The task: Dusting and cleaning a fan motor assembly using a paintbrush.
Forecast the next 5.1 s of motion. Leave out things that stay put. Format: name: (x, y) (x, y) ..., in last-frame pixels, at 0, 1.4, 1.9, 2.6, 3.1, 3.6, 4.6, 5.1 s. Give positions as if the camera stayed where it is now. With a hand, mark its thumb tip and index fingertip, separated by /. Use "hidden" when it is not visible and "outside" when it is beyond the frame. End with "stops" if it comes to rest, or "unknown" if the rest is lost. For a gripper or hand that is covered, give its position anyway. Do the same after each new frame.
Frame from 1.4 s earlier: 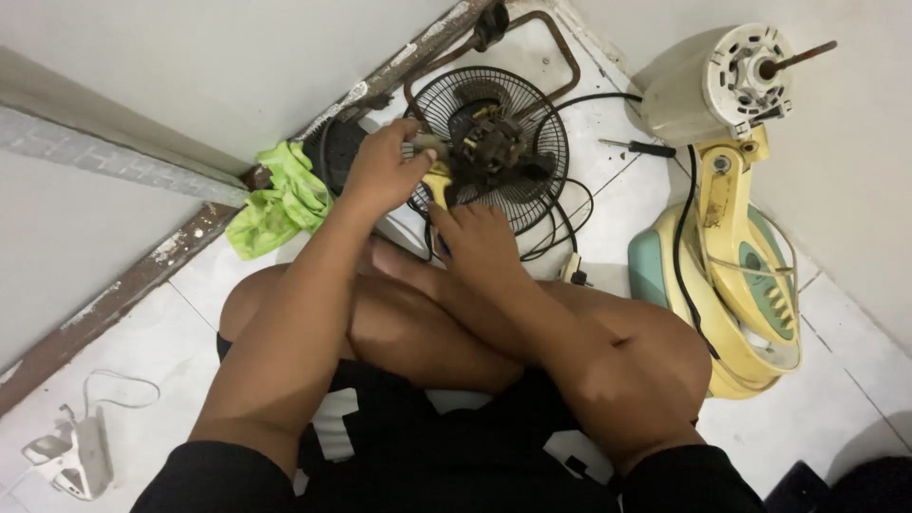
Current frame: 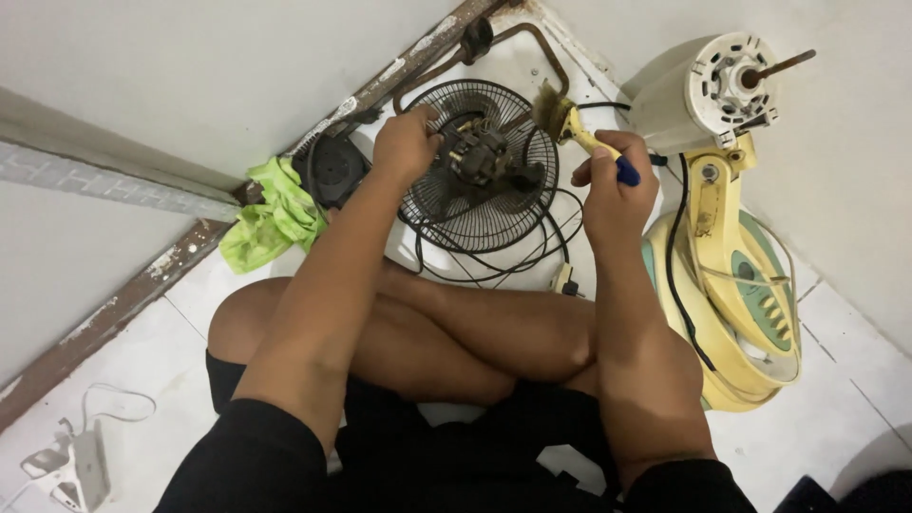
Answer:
yellow paintbrush with blue tip: (584, 137) (590, 115) (645, 122) (888, 272) (825, 286) (683, 178) (682, 187) (708, 271)
black plastic motor cover: (333, 170) (333, 170) (333, 170) (333, 170) (333, 170) (333, 170) (358, 134) (413, 240)
left hand: (434, 139)/(432, 119) (406, 170)/(397, 135) (386, 170)/(363, 108) (263, 275)/(240, 198) (326, 325)/(317, 265) (425, 292)/(420, 238) (349, 177)/(320, 84) (304, 227)/(383, 177)
right hand: (602, 153)/(594, 140) (604, 156)/(607, 138) (672, 162)/(676, 142) outside (908, 408)/outside (732, 215)/(731, 199) (726, 214)/(720, 203) (828, 338)/(780, 293)

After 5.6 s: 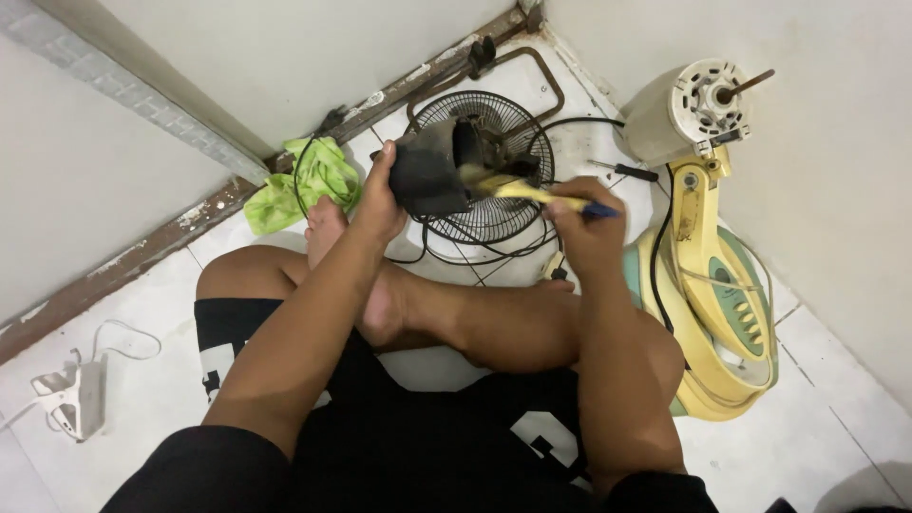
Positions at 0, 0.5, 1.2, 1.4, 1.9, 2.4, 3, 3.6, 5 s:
yellow paintbrush with blue tip: (534, 194) (503, 186) (515, 174) (542, 157) (496, 190) (491, 177) (521, 153) stops
black plastic motor cover: (435, 170) (435, 170) (425, 159) (427, 155) (438, 165) (441, 169) (443, 167) (443, 166) (435, 149)
left hand: (389, 145)/(412, 140) (387, 145)/(405, 134) (365, 143)/(407, 142) (366, 139)/(415, 140) (380, 139)/(433, 153) (388, 140)/(429, 158) (390, 141)/(426, 153) (389, 146)/(426, 155) (461, 192)/(414, 141)
right hand: (552, 206)/(555, 194) (513, 190)/(518, 183) (538, 204)/(542, 190) (576, 198)/(573, 179) (525, 208)/(525, 195) (514, 199)/(514, 183) (541, 173)/(542, 159) (556, 180)/(554, 164) (534, 193)/(540, 176)

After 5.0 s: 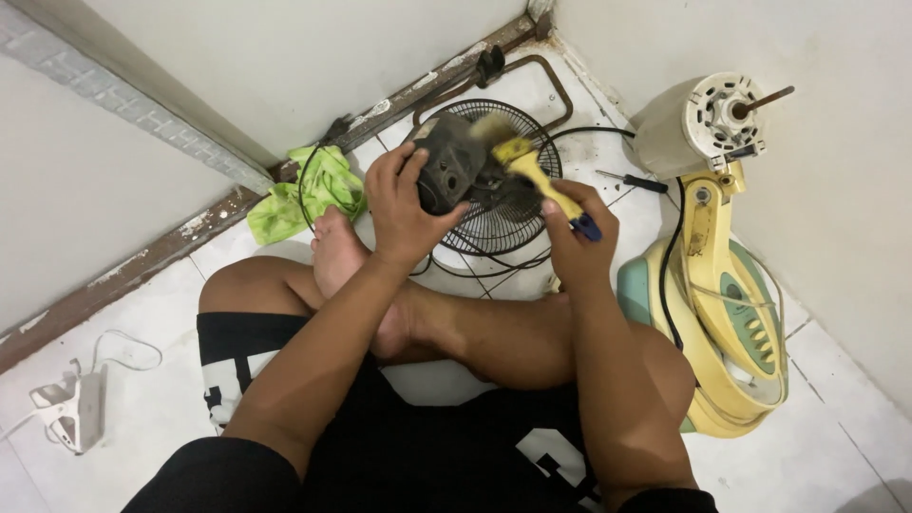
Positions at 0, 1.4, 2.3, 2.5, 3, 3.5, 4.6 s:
yellow paintbrush with blue tip: (536, 174) (538, 178) (539, 186) (535, 186) (543, 190) (513, 200) (515, 194)
black plastic motor cover: (447, 164) (454, 170) (462, 177) stops
left hand: (469, 203)/(424, 152) (470, 209)/(438, 155) (471, 217)/(445, 158) (471, 213)/(442, 155) (471, 214)/(439, 155) (472, 215)/(442, 155) (473, 220)/(448, 159)
right hand: (547, 208)/(554, 190) (554, 193)/(556, 185) (583, 185)/(570, 181) (562, 181)/(557, 181) (566, 185)/(564, 183) (524, 205)/(526, 200) (532, 197)/(528, 202)

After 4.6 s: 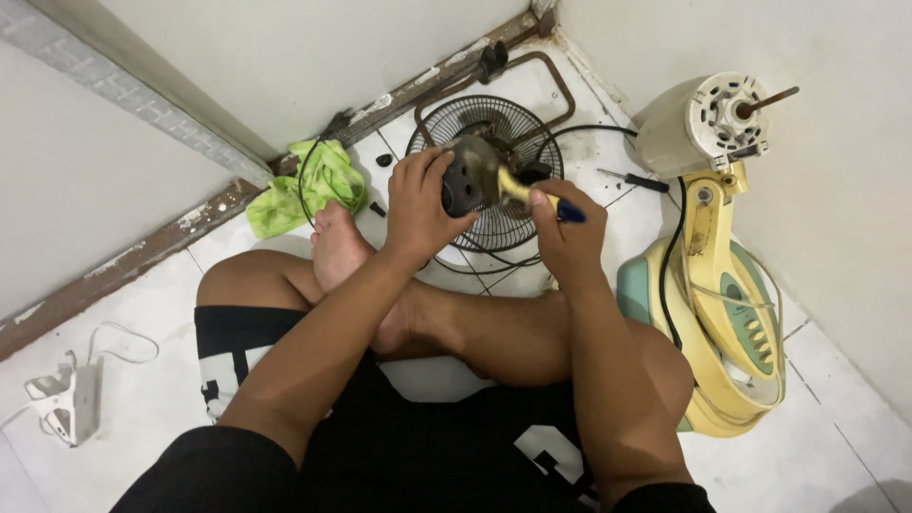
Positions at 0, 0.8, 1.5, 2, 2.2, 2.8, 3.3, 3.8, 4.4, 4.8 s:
yellow paintbrush with blue tip: (519, 190) (520, 179) (530, 178) (539, 179) (543, 184) (555, 183) (552, 183) (511, 206) (503, 212) (513, 208)
black plastic motor cover: (469, 175) (467, 173) (469, 173) (471, 175) (465, 174) (454, 170) (447, 171) (446, 165) stops
left hand: (475, 216)/(451, 154) (473, 215)/(450, 154) (473, 213)/(448, 152) (476, 218)/(452, 154) (477, 211)/(443, 153) (465, 192)/(420, 147) (444, 170)/(401, 151) (434, 157)/(403, 160) (422, 151)/(384, 157) (421, 152)/(386, 158)
right hand: (536, 193)/(531, 198) (540, 197)/(536, 190) (553, 185)/(546, 183) (576, 175)/(568, 176) (586, 176)/(576, 177) (572, 175)/(569, 178) (573, 183)/(570, 183) (532, 210)/(531, 201) (525, 222)/(524, 212) (533, 220)/(536, 211)

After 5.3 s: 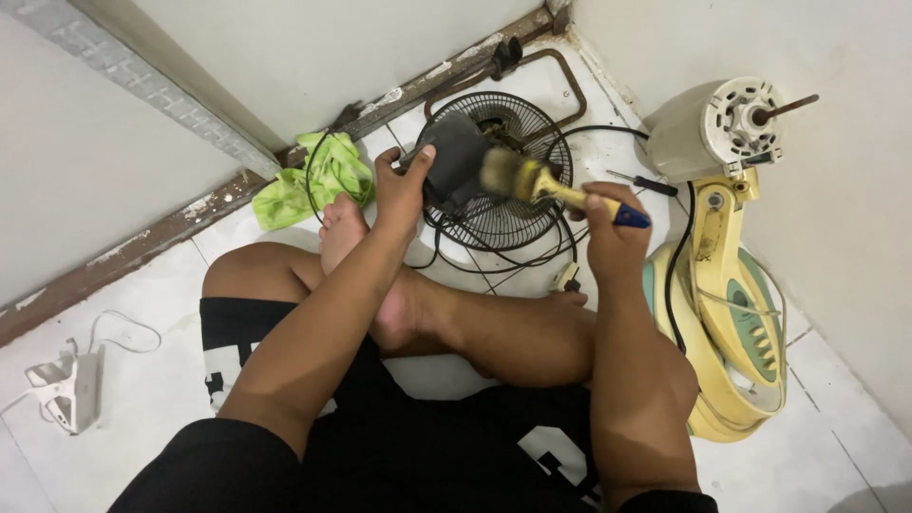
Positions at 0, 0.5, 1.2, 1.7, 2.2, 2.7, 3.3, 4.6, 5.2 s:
yellow paintbrush with blue tip: (560, 191) (570, 190) (571, 207) (559, 207) (553, 207) (561, 200) (514, 231) (583, 210) (590, 203)
black plastic motor cover: (449, 158) (460, 151) (476, 166) (479, 171) (481, 170) (483, 171) (485, 168) (483, 174) (485, 203)
left hand: (428, 144)/(396, 151) (469, 182)/(406, 130) (492, 204)/(440, 138) (493, 210)/(449, 146) (481, 213)/(442, 140) (481, 215)/(446, 143) (487, 211)/(449, 141) (477, 215)/(510, 179) (489, 245)/(465, 157)
right hand: (591, 196)/(587, 191) (612, 196)/(601, 187) (556, 202)/(567, 192) (533, 197)/(541, 174) (526, 197)/(538, 174) (542, 189)/(551, 168) (482, 226)/(482, 202) (554, 193)/(562, 171) (565, 190)/(571, 170)

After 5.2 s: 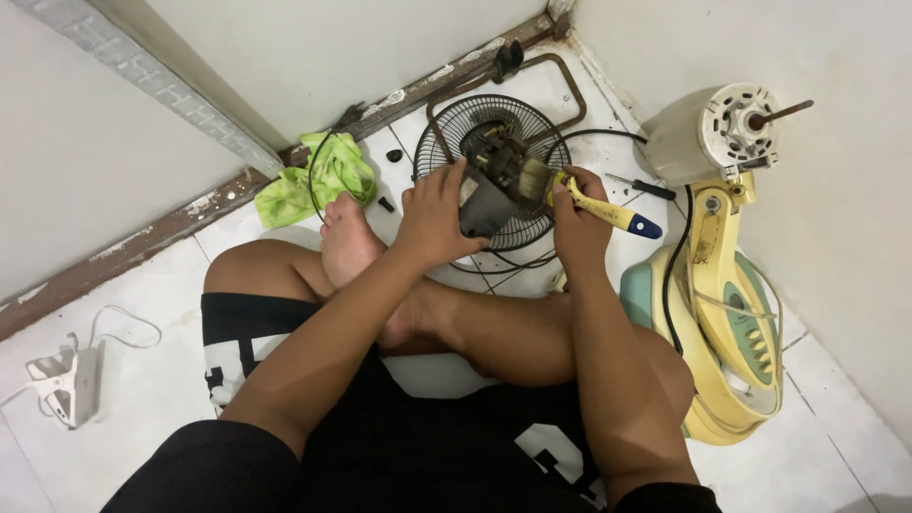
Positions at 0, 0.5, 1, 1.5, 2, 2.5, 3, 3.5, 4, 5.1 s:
yellow paintbrush with blue tip: (586, 202) (563, 201) (566, 201) (576, 217) (521, 229) (538, 209) (556, 197) (575, 189) (542, 203) (525, 228)
black plastic motor cover: (482, 202) (475, 208) (478, 202) (489, 194) (492, 185) (488, 192) (491, 193) (491, 193) (489, 193) (464, 168)
left hand: (485, 245)/(461, 157) (469, 252)/(441, 177) (469, 241)/(457, 157) (478, 233)/(477, 167) (483, 231)/(469, 159) (480, 234)/(468, 159) (482, 234)/(466, 157) (482, 235)/(469, 158) (481, 234)/(470, 157) (475, 201)/(408, 128)
right hand: (561, 189)/(567, 169) (537, 190)/(544, 171) (539, 194)/(545, 174) (546, 201)/(559, 179) (481, 220)/(487, 194) (510, 200)/(518, 178) (534, 187)/(542, 166) (553, 183)/(566, 160) (518, 193)/(531, 171) (494, 217)/(501, 191)

